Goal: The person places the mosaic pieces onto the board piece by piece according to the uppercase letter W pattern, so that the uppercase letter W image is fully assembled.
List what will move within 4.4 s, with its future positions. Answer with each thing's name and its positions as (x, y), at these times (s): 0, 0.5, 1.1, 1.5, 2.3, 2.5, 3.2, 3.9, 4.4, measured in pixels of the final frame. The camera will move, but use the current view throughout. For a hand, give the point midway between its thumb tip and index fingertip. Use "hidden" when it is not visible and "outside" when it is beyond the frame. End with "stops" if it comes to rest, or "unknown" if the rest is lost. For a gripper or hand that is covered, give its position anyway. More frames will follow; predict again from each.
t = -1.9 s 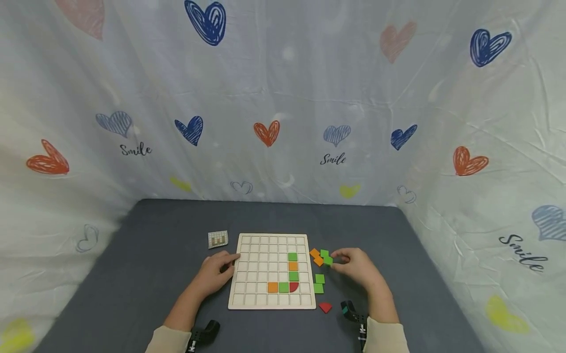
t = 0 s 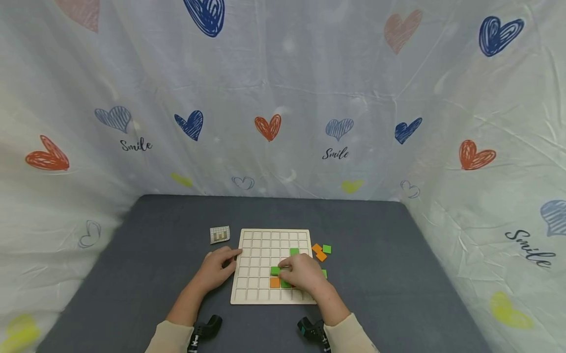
orange square tile: (321, 256) (321, 256) (321, 256) (321, 256) (321, 256) (321, 256) (321, 255) (294, 243) (274, 262)
right hand: (277, 271) (276, 272) (272, 271) (273, 271) (310, 247) (318, 253) (321, 259) (293, 245) (274, 262)

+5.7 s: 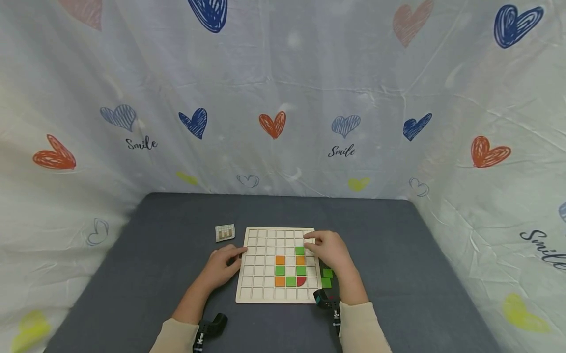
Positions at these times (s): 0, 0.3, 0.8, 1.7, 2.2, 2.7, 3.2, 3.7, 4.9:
green square tile: (332, 247) (332, 247) (332, 246) (316, 239) (283, 252) (266, 279) stops
right hand: (301, 242) (318, 239) (333, 247) (315, 241) (283, 256) (265, 283) (270, 289) (271, 283) (332, 301)

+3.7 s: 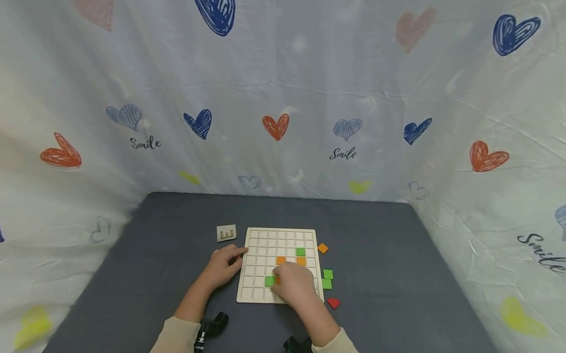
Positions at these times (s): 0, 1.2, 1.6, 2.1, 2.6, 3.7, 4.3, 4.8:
red quarter-circle tile: (333, 303) (337, 296) (336, 298) (338, 282) (316, 261) (258, 281) stops
right hand: (272, 283) (333, 302) (336, 305) (338, 287) (318, 267) (258, 285) (258, 283) (283, 277)

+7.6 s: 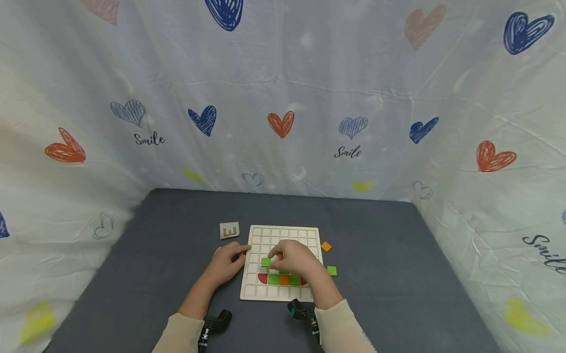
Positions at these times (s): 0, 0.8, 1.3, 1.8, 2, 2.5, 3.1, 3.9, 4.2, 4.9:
orange square tile: (326, 246) (326, 246) (326, 246) (326, 246) (326, 246) (326, 246) (326, 246) (327, 236) (311, 234) (266, 249)
right hand: (267, 264) (263, 269) (262, 269) (263, 267) (268, 259) (307, 238) (328, 249) (329, 239) (312, 236) (268, 251)

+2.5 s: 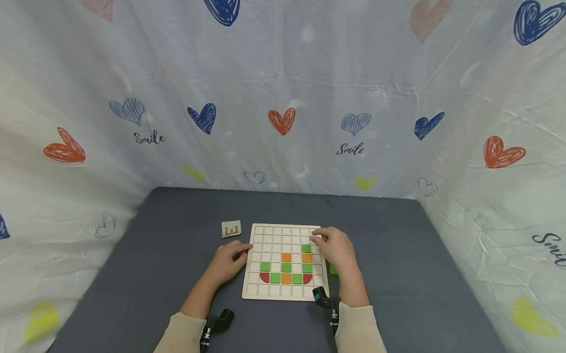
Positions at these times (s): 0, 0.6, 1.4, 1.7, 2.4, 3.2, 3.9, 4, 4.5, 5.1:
orange square tile: (329, 245) (328, 245) (330, 235) (313, 233) (268, 248) (266, 256) stops
right hand: (309, 237) (330, 248) (331, 238) (314, 235) (269, 251) (267, 258) (268, 254) (272, 251) (309, 243) (337, 272)

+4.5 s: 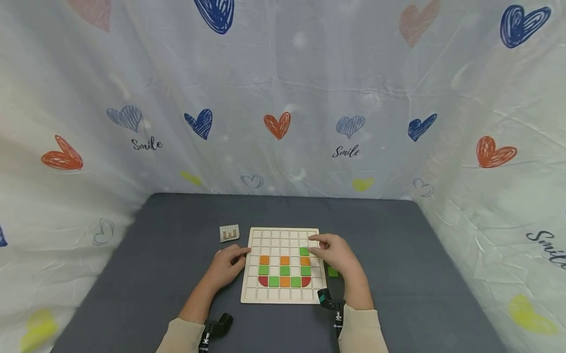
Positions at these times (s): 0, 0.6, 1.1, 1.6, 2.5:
green square tile: (333, 272) (333, 272) (330, 268) (333, 250) (283, 234)
right hand: (307, 245) (335, 273) (330, 269) (333, 254) (283, 236)

